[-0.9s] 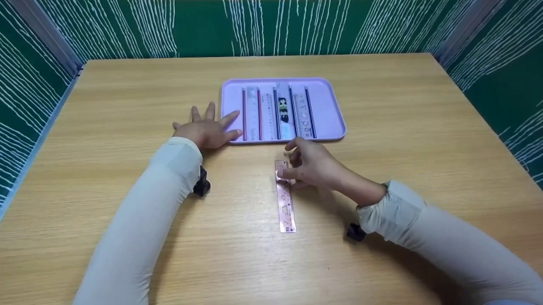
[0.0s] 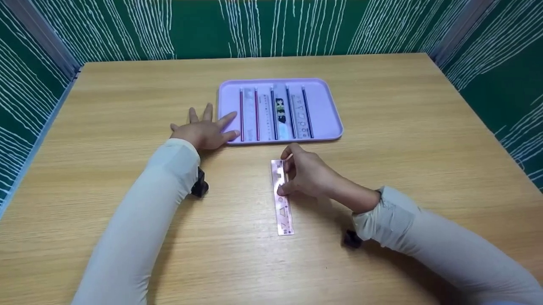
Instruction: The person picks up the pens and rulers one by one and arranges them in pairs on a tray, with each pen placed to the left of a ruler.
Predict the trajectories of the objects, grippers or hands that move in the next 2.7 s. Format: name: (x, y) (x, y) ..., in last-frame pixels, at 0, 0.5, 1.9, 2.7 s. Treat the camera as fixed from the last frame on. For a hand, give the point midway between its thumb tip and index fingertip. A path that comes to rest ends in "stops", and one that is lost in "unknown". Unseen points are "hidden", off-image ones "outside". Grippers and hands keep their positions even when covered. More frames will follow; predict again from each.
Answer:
pink transparent ruler: (282, 197) (284, 187) (317, 113) (315, 113)
right hand: (291, 175) (294, 160) (326, 108) (330, 113)

